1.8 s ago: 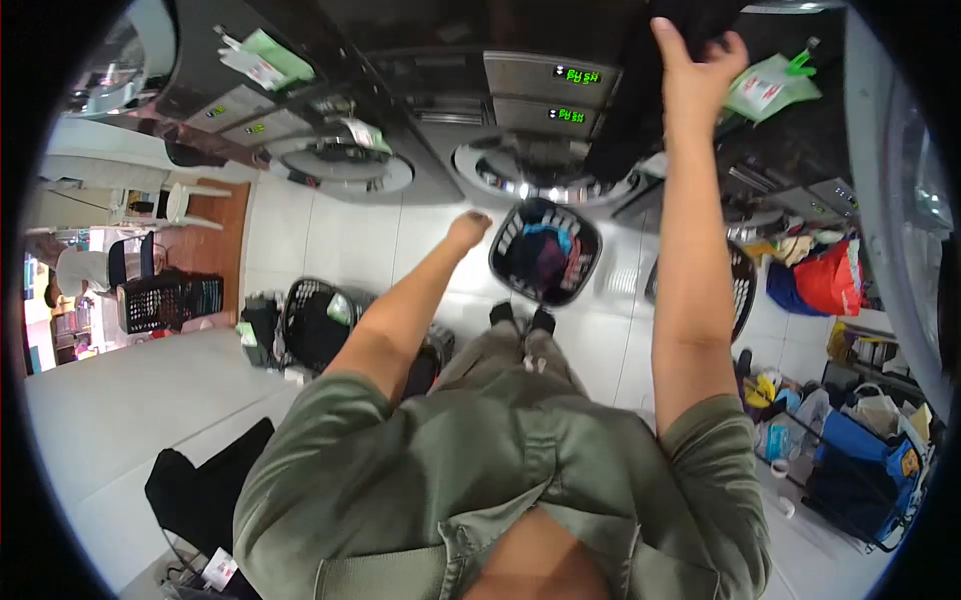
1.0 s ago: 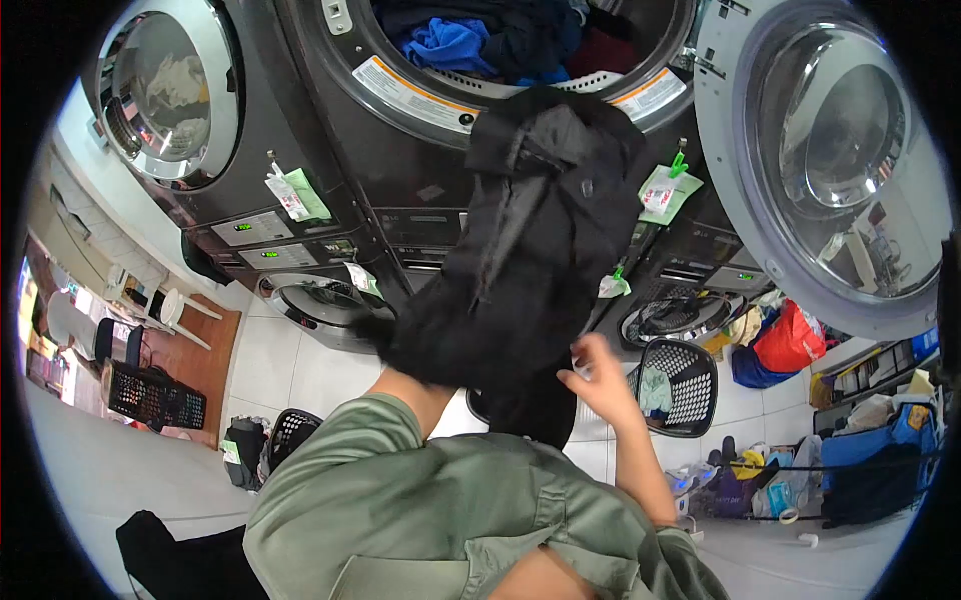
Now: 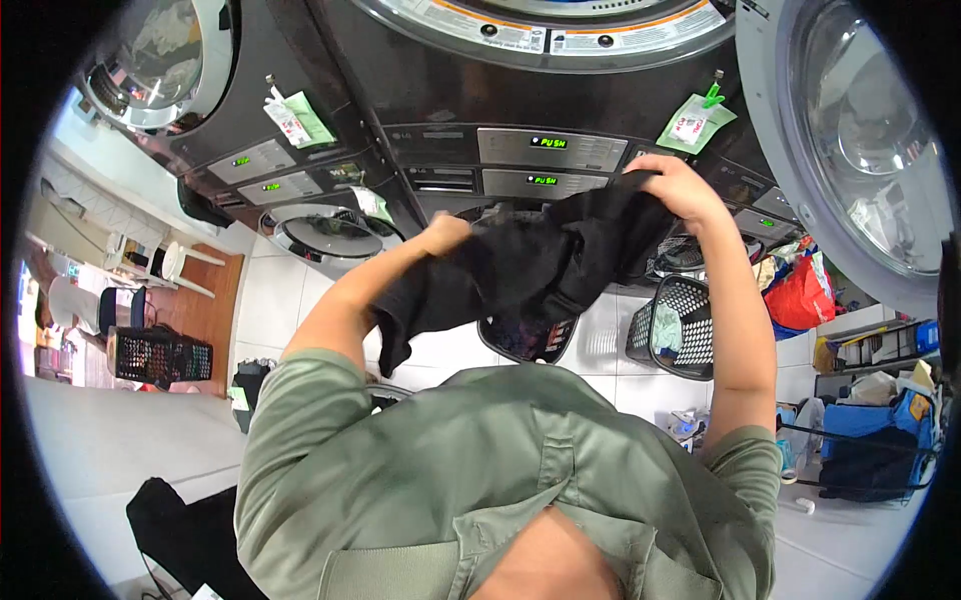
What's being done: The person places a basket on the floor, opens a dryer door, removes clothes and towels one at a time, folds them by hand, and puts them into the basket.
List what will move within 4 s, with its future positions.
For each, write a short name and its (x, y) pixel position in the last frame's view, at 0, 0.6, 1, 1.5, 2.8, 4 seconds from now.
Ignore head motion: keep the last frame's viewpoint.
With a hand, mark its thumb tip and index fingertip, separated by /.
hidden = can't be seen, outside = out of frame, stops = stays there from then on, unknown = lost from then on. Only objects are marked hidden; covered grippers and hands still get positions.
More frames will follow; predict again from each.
black trousers: (533, 262) (599, 257) (540, 236) (551, 247) (667, 146) (490, 349)
left hand: (501, 260)/(508, 240) (472, 257)/(467, 232) (543, 177)/(563, 143) (409, 220)/(399, 205) (550, 180)/(588, 181) (507, 345)/(514, 325)
right hand: (632, 191)/(623, 185) (788, 214)/(774, 203) (585, 279)/(570, 224) (750, 228)/(752, 206) (801, 75)/(782, 57) (575, 295)/(534, 309)

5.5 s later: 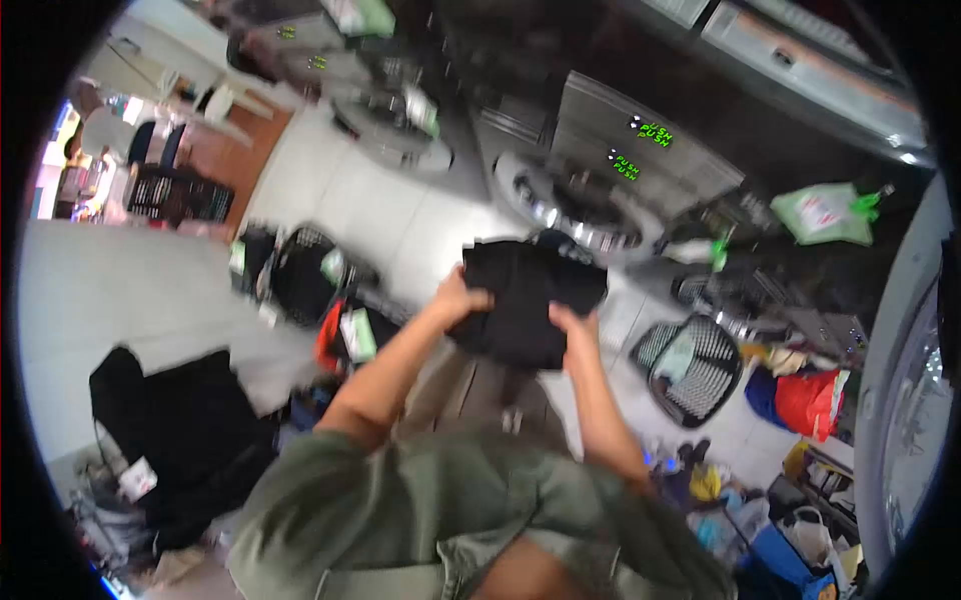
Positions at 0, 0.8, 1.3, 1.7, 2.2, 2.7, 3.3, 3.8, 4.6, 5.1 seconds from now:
black trousers: (526, 297) (500, 310) stops
royal blue garment: hidden hidden hidden (391, 58) (533, 233) (534, 284) (480, 266) (492, 320) (515, 269) (451, 334)
left hand: (491, 302)/(475, 274) (431, 290)/(421, 275) (459, 95)/(517, 95) (446, 62)/(546, 39) (550, 191)/(575, 197) (561, 257)/(592, 226) (423, 275)/(429, 218) (389, 278)/(382, 260) (406, 326)/(404, 292) (331, 356)/(341, 336)

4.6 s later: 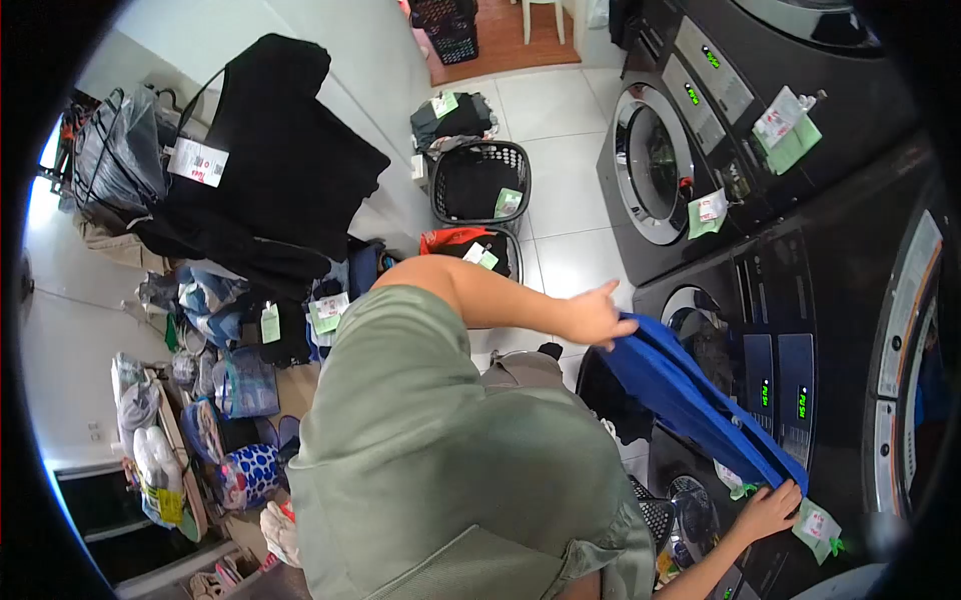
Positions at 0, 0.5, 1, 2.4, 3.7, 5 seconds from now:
royal blue garment: (698, 402) (655, 395) (632, 378) (528, 381) (616, 391) (616, 391)
navy garment: hidden hidden (577, 476) (637, 408) (646, 557) (648, 488)
left hand: (598, 350)/(621, 331) (571, 329)/(584, 321) (609, 445)/(639, 436) (538, 394)/(540, 378) (634, 485)/(659, 473) (618, 387)/(620, 371)
right hand: (775, 489)/(795, 477) (752, 477)/(755, 460) (648, 424)/(673, 399) (657, 432)/(663, 434) (682, 567)/(695, 560) (725, 562)/(734, 556)

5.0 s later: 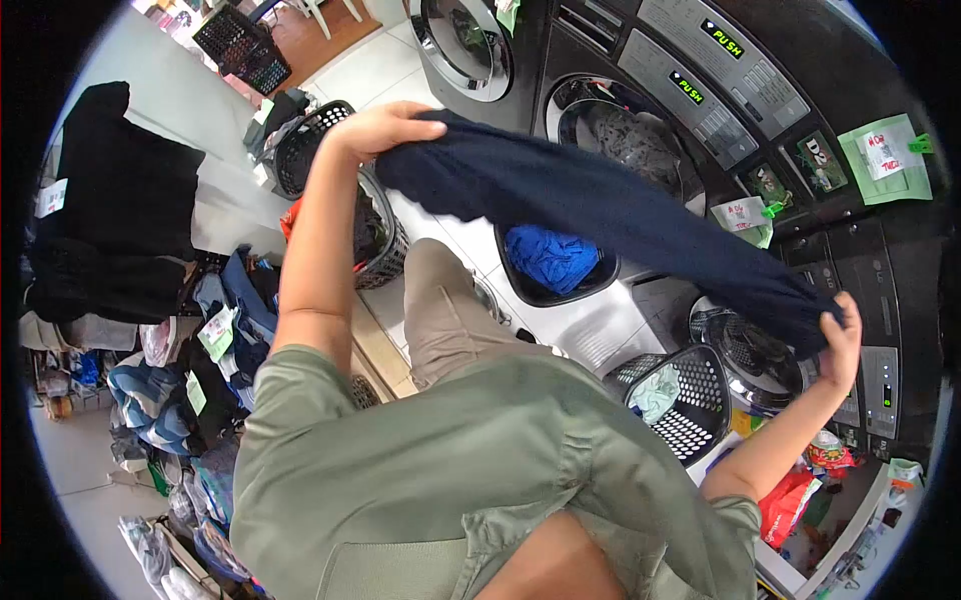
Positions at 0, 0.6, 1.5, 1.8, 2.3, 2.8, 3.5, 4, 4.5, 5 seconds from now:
navy garment: (601, 202) (573, 262) (682, 308) (604, 391) (590, 299) (580, 232) (647, 275) (675, 281) (587, 220) (551, 266)
left hand: (436, 104)/(440, 104) (567, 187)/(610, 213) (631, 244)/(643, 213) (621, 279)/(624, 274) (581, 166)/(579, 158) (445, 55)/(446, 14) (478, 265)/(504, 285) (546, 259)/(545, 288) (416, 87)/(444, 85) (316, 138)/(337, 129)
right hand: (831, 303)/(834, 290) (651, 261)/(633, 205) (826, 358)/(801, 338) (606, 389)/(594, 355) (655, 391)/(664, 365) (757, 338)/(756, 304) (623, 262)/(597, 235) (746, 273)/(728, 244) (761, 282)/(733, 260) (788, 330)/(786, 311)

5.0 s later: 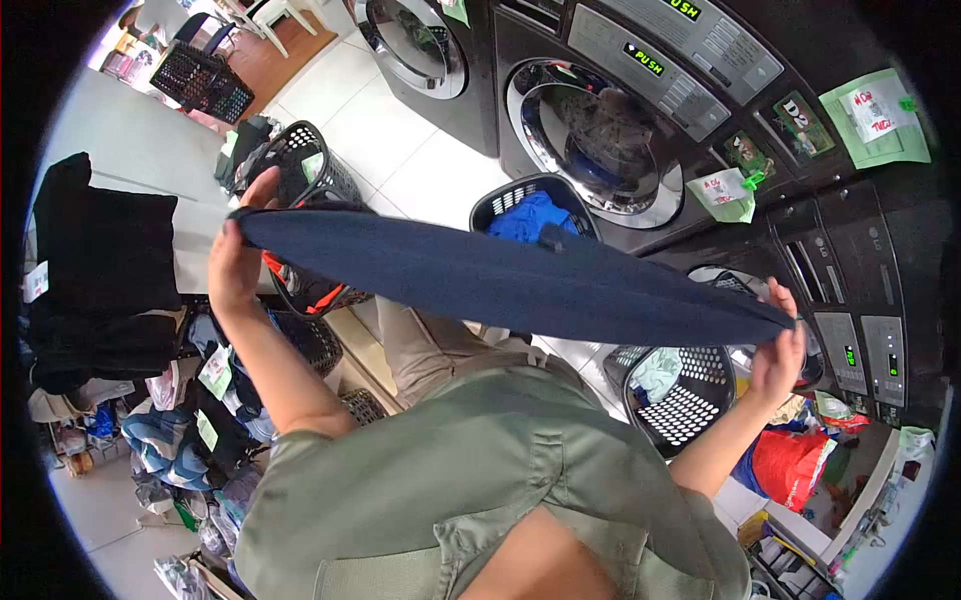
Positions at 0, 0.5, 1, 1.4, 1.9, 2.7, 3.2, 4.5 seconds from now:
navy garment: (510, 280) (581, 255) (548, 227) (532, 238) stops
left hand: (249, 198)/(271, 180) (543, 310)/(557, 271) (514, 198)/(522, 189) (512, 157)/(503, 139) unknown
right hand: (778, 320)/(775, 297) (568, 299)/(593, 266) (606, 261)/(609, 236) (600, 229)/(618, 213) unknown

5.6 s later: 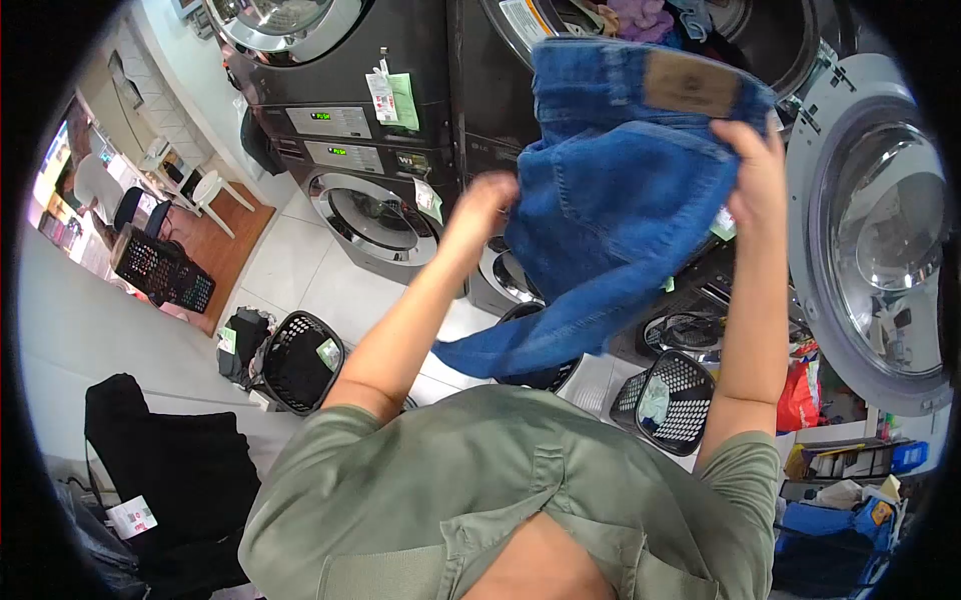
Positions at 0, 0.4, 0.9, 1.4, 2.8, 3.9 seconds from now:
blue jeans: (623, 187) (678, 213) (729, 227) (566, 383) (511, 392) (550, 300)
left hand: (513, 188)/(523, 191) (538, 189)/(564, 202) (443, 246)/(470, 249) (590, 402)/(590, 401) (527, 409)/(531, 406) (514, 328)/(519, 302)
right hand: (713, 124)/(719, 99) (795, 128)/(780, 108) (874, 175)/(866, 159) (632, 203)/(625, 181) (546, 409)/(533, 379) (632, 101)/(636, 83)

